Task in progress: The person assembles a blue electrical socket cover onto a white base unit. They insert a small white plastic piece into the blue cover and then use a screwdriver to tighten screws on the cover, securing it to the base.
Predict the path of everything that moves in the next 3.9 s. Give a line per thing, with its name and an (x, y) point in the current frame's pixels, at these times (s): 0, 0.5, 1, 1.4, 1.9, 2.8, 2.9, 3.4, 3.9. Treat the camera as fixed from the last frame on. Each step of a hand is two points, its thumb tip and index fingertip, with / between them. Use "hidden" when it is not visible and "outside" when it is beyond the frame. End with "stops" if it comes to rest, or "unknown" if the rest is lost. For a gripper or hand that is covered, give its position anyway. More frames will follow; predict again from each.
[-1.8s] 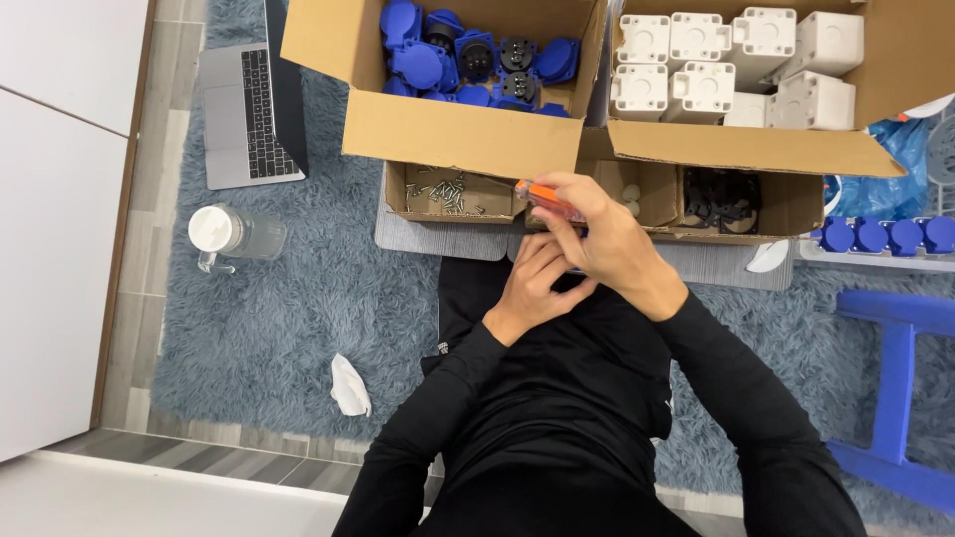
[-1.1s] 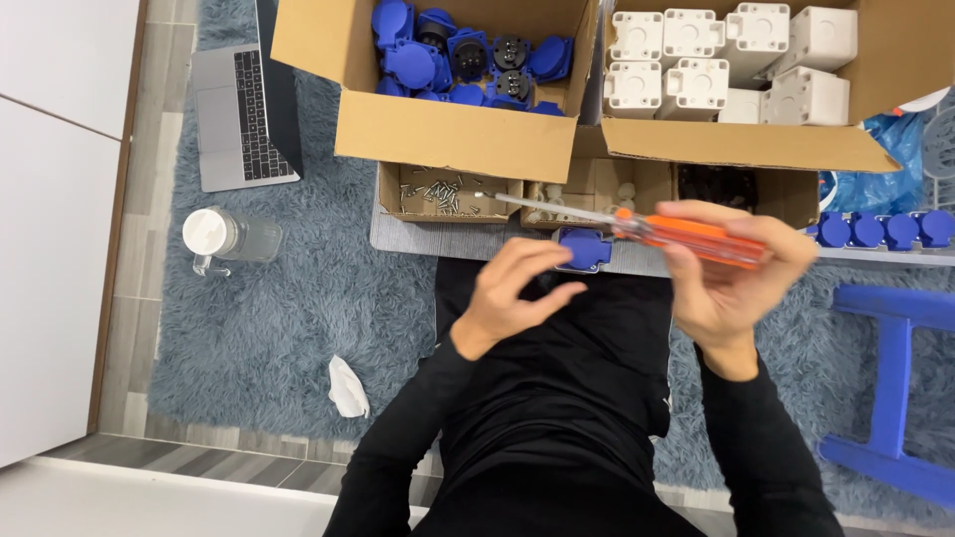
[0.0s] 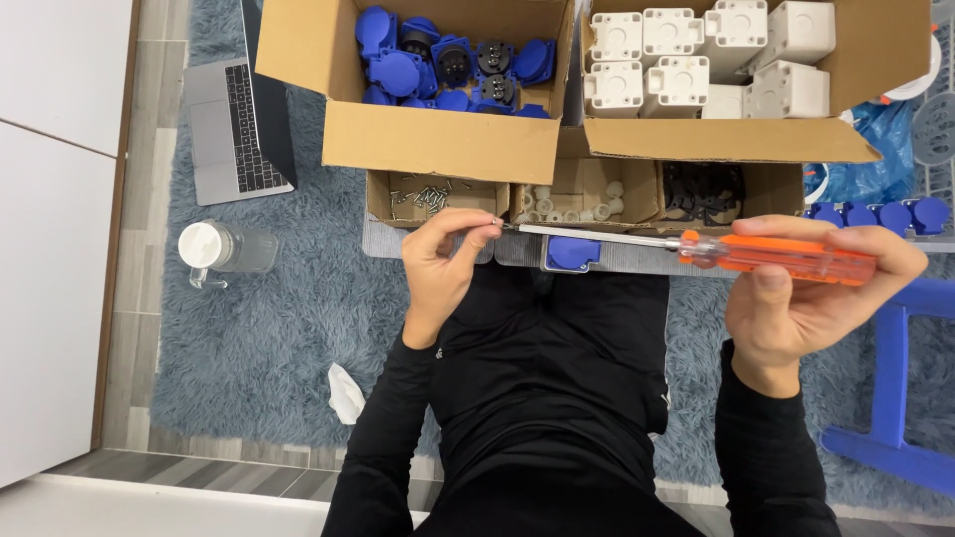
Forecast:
orange-handled screwdriver: (716, 251) (707, 249) (731, 244) (741, 198) (706, 180) (662, 182) (668, 187) (669, 190) (665, 196)
small metal screw: (504, 225) (505, 227) (532, 243) (609, 236) (602, 230) hidden hidden hidden hidden
left hand: (497, 225)/(493, 222) (497, 234)/(495, 231) (527, 249)/(519, 247) (590, 279)/(584, 255) (588, 270)/(577, 264) stops
right hand: (776, 268)/(843, 242) (764, 264)/(831, 238) (771, 256)/(860, 206) (742, 198)/(840, 131) (706, 179)/(772, 109) (641, 201)/(692, 116) (629, 196)/(687, 118) (671, 202)/(672, 145) (625, 201)/(673, 137)

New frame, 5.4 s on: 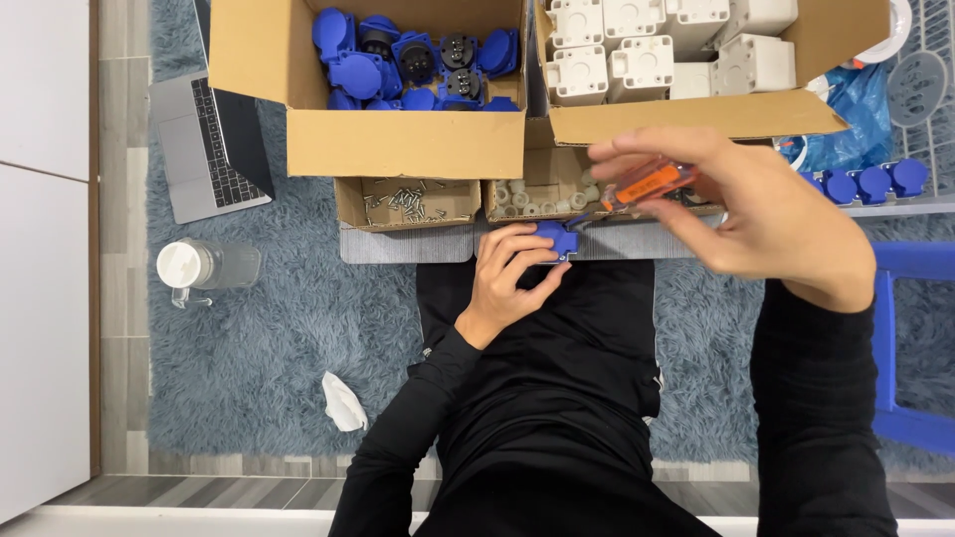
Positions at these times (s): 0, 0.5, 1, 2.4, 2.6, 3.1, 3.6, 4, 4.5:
right hand: (642, 205)/(606, 145) (565, 189)/(629, 130) (633, 221)/(607, 163) (576, 226)/(615, 146) (647, 204)/(613, 150) (587, 187)/(624, 144) (638, 204)/(615, 142) (588, 189)/(633, 140) (638, 201)/(615, 137)

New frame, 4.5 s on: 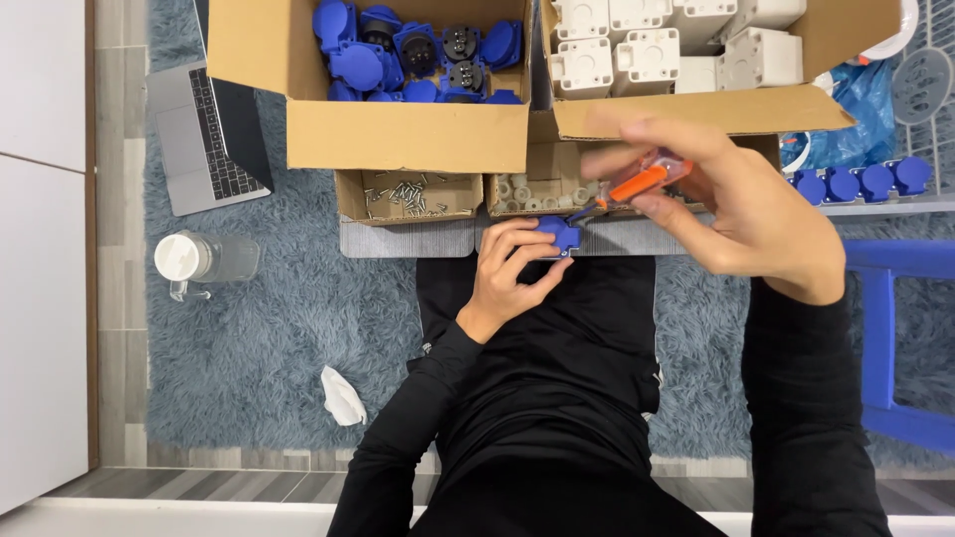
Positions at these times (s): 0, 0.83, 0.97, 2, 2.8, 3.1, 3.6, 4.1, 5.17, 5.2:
right hand: (642, 195)/(620, 129) (621, 203)/(609, 134) (622, 208)/(609, 136) (601, 202)/(613, 125) (642, 193)/(624, 117) (595, 186)/(635, 124) (644, 196)/(624, 118) (581, 206)/(635, 128) (585, 215)/(640, 133) (590, 215)/(635, 135)

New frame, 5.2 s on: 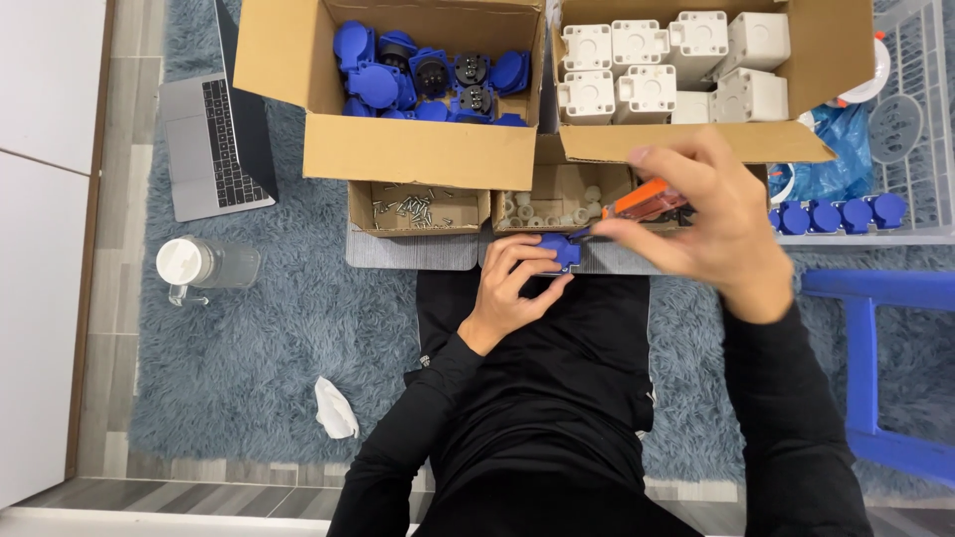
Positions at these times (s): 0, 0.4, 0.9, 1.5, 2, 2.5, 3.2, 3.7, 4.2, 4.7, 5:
orange-handled screwdriver: (630, 204) (632, 213) (705, 231) (518, 213) (552, 207) (637, 228) (689, 241) (717, 247) (693, 255) stops
blue socket cover on base: (558, 251) (557, 251) (555, 250) (553, 252) (552, 253) (537, 261) (550, 265) (539, 256) stops
small metal screw: hidden hidden hidden hidden (445, 200) (475, 223) (523, 234) (551, 247) (530, 270) (536, 268) (544, 277)
left hand: (571, 273)/(556, 269) (569, 273)/(557, 269) (569, 272)/(554, 266) (568, 271)/(558, 266) (545, 276)/(559, 251) (545, 278)/(541, 251) (554, 291)/(545, 263) (573, 294)/(511, 249) (535, 275)/(531, 265) (535, 275)/(532, 270) (540, 281)/(538, 278)
right hand: (595, 231)/(640, 158) (599, 230)/(633, 169) (728, 210)/(810, 184) (504, 226)/(529, 201) (552, 218)/(598, 189) (690, 230)/(717, 216) (764, 237)/(774, 226) (796, 238)/(804, 226) (762, 240)/(775, 228) (763, 238)/(780, 223) (754, 250)/(802, 199)

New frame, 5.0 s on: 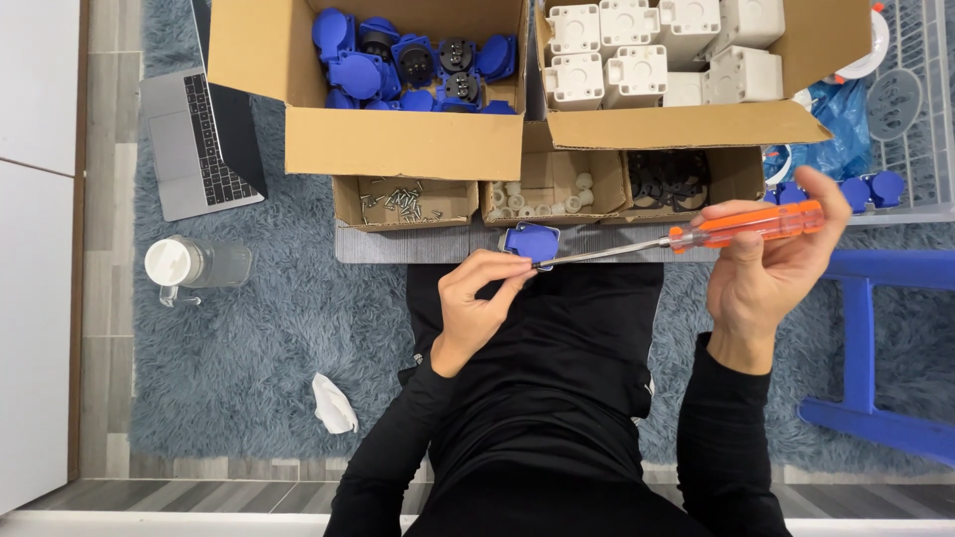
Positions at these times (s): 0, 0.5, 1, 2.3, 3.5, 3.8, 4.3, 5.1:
orange-handled screwdriver: (692, 236) (713, 194) (638, 176) (622, 178) (616, 187) (624, 187) (615, 191) (623, 188)
small metal screw: (534, 267) (576, 242) (560, 231) hidden hidden hidden hidden hidden
left hand: (531, 271)/(529, 268) (563, 272)/(543, 242) (561, 263)/(543, 241) stops
right hand: (749, 234)/(799, 179) (732, 184)/(822, 126) (638, 178)/(688, 114) (620, 199)/(631, 110) (599, 211)/(629, 140) (583, 184)/(628, 140) (615, 211)/(597, 141) (574, 174)/(623, 134)

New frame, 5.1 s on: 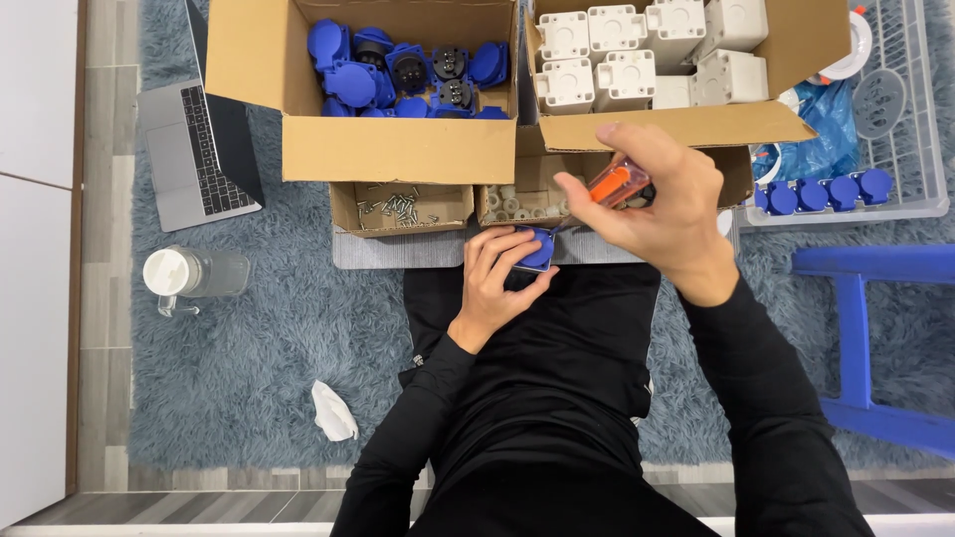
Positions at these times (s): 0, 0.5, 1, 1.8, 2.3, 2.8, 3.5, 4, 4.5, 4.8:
orange-handled screwdriver: (609, 188) (601, 203) (601, 192) (600, 204) (590, 212) (589, 207) (611, 187) (620, 189) (609, 196) (604, 195)
right hand: (561, 176)/(607, 136) (626, 217)/(591, 167) (564, 200)/(600, 150) (611, 219)/(589, 165) (555, 216)/(585, 169) (580, 226)/(580, 162) (586, 203)/(609, 137) (580, 176)/(632, 131) (595, 216)/(611, 151) (574, 207)/(609, 150)

